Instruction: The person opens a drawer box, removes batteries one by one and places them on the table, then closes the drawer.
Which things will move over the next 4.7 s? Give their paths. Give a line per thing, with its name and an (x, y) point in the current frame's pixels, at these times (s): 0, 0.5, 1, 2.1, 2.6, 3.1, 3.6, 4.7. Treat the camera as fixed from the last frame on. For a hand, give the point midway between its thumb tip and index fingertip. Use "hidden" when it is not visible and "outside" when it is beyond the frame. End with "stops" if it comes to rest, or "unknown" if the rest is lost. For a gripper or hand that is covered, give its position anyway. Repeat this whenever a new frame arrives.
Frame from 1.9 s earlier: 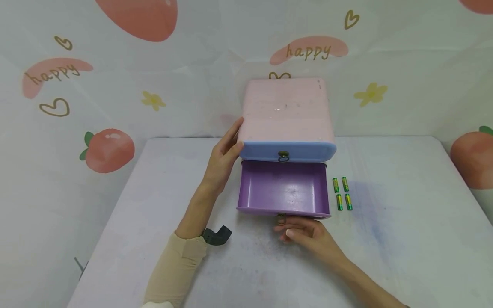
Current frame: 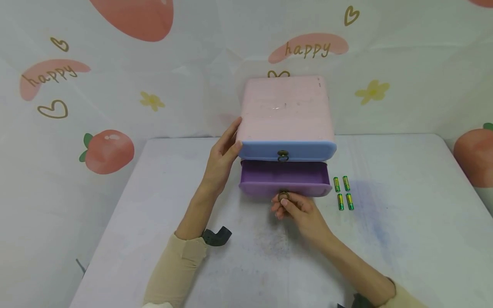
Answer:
purple drawer with ring pull: (285, 180) (284, 175) (284, 173) (283, 170) stops
right hand: (275, 202) (274, 191) (274, 187) (274, 179) (273, 181) (276, 187) (284, 191) (286, 188)

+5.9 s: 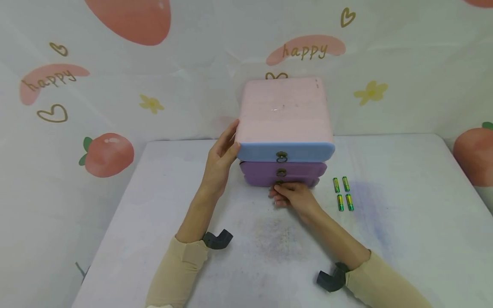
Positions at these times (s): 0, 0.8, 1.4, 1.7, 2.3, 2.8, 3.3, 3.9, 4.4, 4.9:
purple drawer with ring pull: (281, 182) (282, 183) (282, 186) (282, 188) (282, 192) (282, 196) (282, 200) (283, 204) stops
right hand: (272, 190) (274, 192) (276, 198) (276, 205) (276, 214) (276, 221) (277, 228) (278, 238) (276, 242) (275, 244)

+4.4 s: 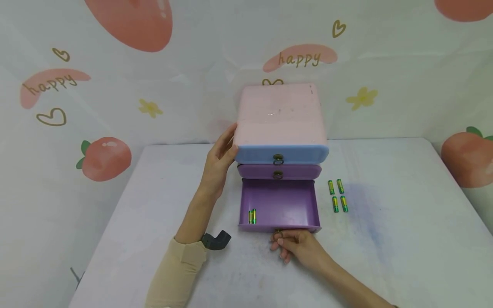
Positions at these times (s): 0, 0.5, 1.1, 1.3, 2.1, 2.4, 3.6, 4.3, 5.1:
right hand: (273, 243) (272, 244) (272, 249) (271, 252) (268, 255) (270, 255) (261, 223) (260, 213) (256, 215)

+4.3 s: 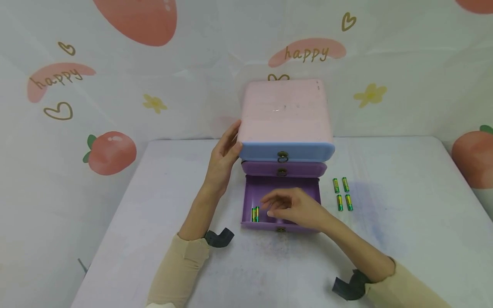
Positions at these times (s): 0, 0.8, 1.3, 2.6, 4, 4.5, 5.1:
green and yellow battery: (257, 214) (257, 214) (257, 214) (257, 213) (257, 206) (261, 206) (273, 207)

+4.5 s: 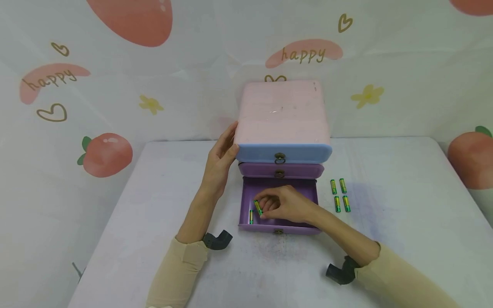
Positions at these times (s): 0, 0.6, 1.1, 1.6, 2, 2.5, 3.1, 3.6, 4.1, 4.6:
green and yellow battery: (259, 208) (270, 209) (282, 210) (295, 209) (305, 211) (316, 213) (331, 215) (340, 218) (344, 221) (344, 224)
right hand: (256, 211) (267, 213) (280, 212) (295, 213) (305, 213) (316, 215) (331, 218) (340, 220) (345, 225) (346, 228)

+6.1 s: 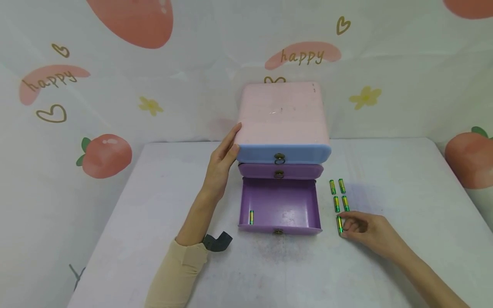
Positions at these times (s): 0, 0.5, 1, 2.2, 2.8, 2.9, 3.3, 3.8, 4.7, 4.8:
right hand: (341, 228) (343, 224) (341, 219) (298, 211) (280, 208) (278, 208) (270, 209) (261, 208) (254, 213) (253, 214)

